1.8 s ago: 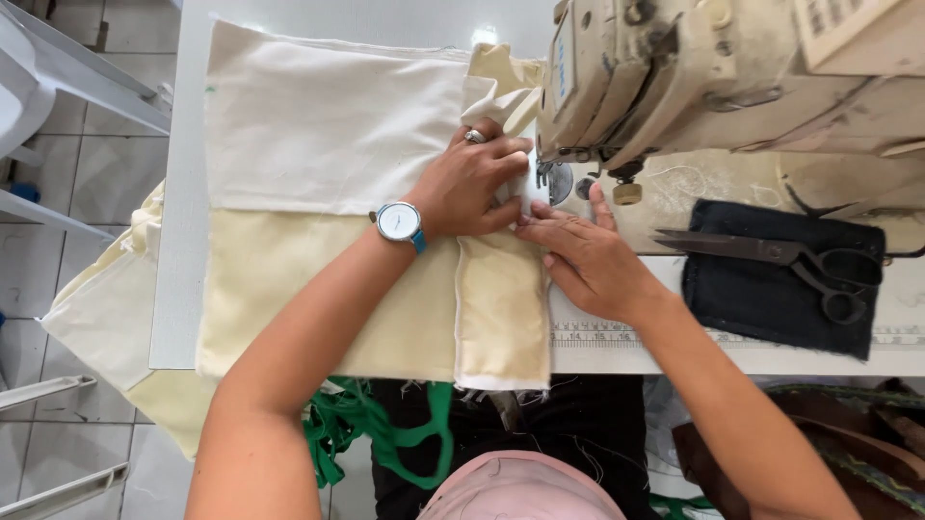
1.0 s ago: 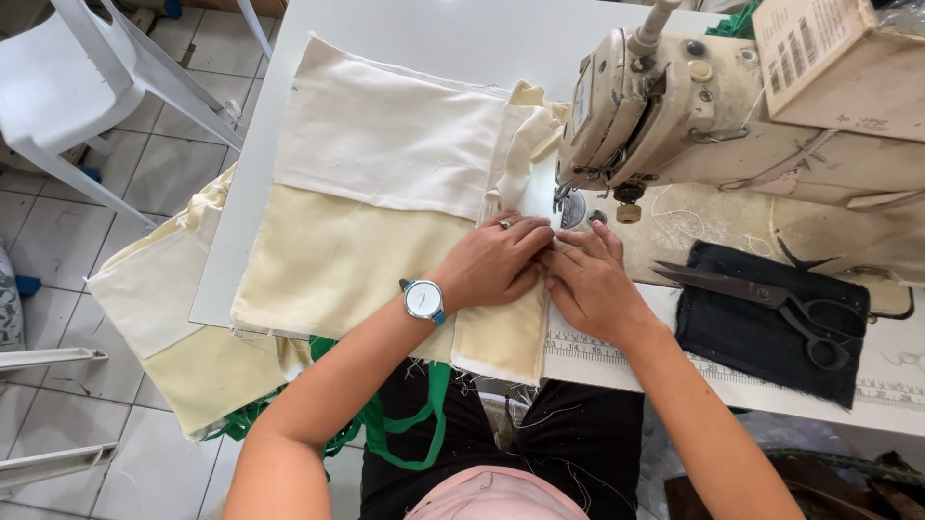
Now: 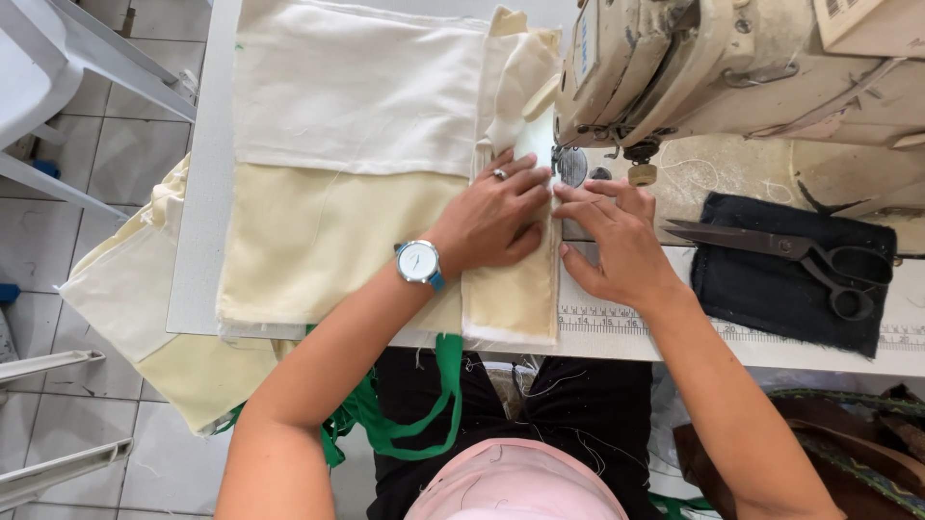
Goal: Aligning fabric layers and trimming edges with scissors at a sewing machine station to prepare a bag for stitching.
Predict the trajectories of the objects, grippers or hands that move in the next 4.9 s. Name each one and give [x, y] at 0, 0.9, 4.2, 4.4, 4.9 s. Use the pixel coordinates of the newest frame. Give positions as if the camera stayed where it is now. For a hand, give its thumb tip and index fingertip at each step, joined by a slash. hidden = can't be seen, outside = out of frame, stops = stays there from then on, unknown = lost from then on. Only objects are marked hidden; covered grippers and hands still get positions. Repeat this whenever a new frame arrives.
cream and white fabric bag with green handles: [393, 173] [388, 152] [301, 243] [299, 247] [307, 261]
large black scissors: [788, 247] [788, 247] [788, 247] [788, 247] [648, 276]
left hand: [542, 230]/[550, 196] [531, 204]/[540, 181] [450, 188]/[440, 176] [439, 165]/[428, 170] [432, 180]/[436, 154]
right hand: [564, 249]/[554, 212] [888, 221]/[870, 228] [877, 272]/[877, 259] [854, 306]/[860, 271] [674, 357]/[689, 362]

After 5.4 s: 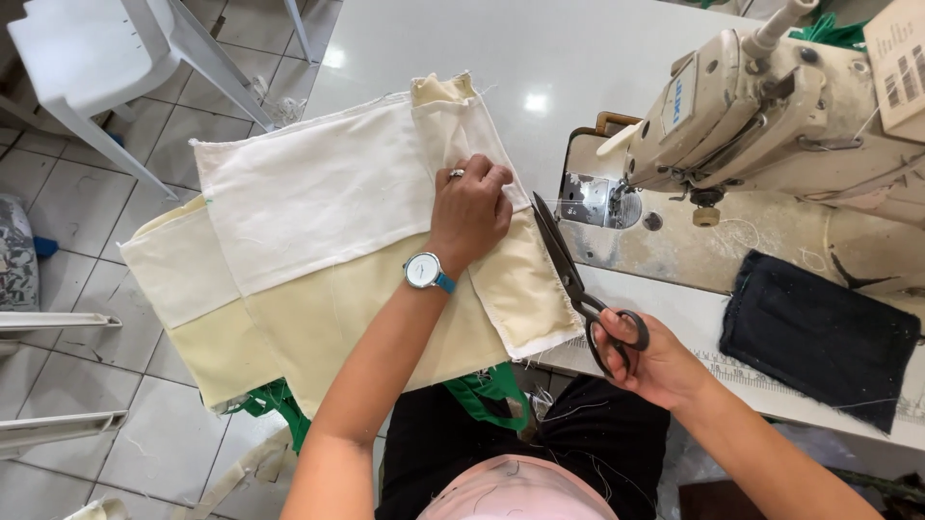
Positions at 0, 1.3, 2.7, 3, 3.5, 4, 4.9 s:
cream and white fabric bag with green handles: [379, 248] [386, 267] [372, 324] [376, 327] [375, 323] [375, 329] [372, 332]
large black scissors: [572, 286] [610, 349] [545, 269] [564, 253] [559, 262] [541, 275] [546, 268]
left hand: [500, 196]/[506, 183] [517, 123]/[503, 102] [524, 180]/[517, 181] [498, 170]/[487, 182] [491, 195]/[484, 184] [468, 167]/[469, 182] [460, 154]/[467, 191]
right hand: [607, 312]/[601, 338] [638, 408]/[641, 418] [597, 297]/[576, 325] [604, 293]/[581, 316] [600, 301]/[574, 324] [591, 311]/[567, 340] [576, 320]/[564, 339]

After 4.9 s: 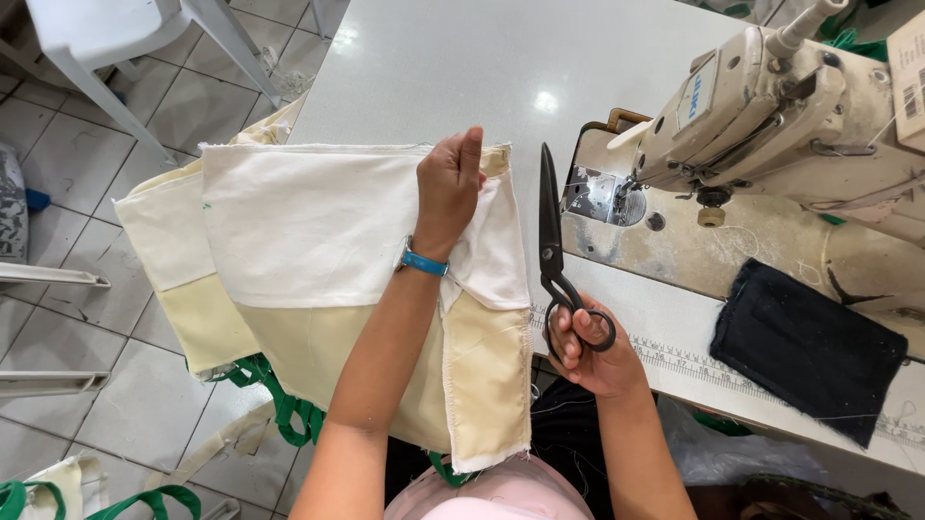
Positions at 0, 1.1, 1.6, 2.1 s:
cream and white fabric bag with green handles: [373, 303] outside [123, 192] [201, 270]
large black scissors: [551, 257] [529, 260] [535, 262] [640, 259]
left hand: [476, 133]/[479, 172] outside [261, 277]/[249, 246] [251, 351]/[218, 335]
right hand: [577, 310]/[563, 328] [563, 308]/[548, 325] [566, 304]/[553, 324] [661, 314]/[652, 331]

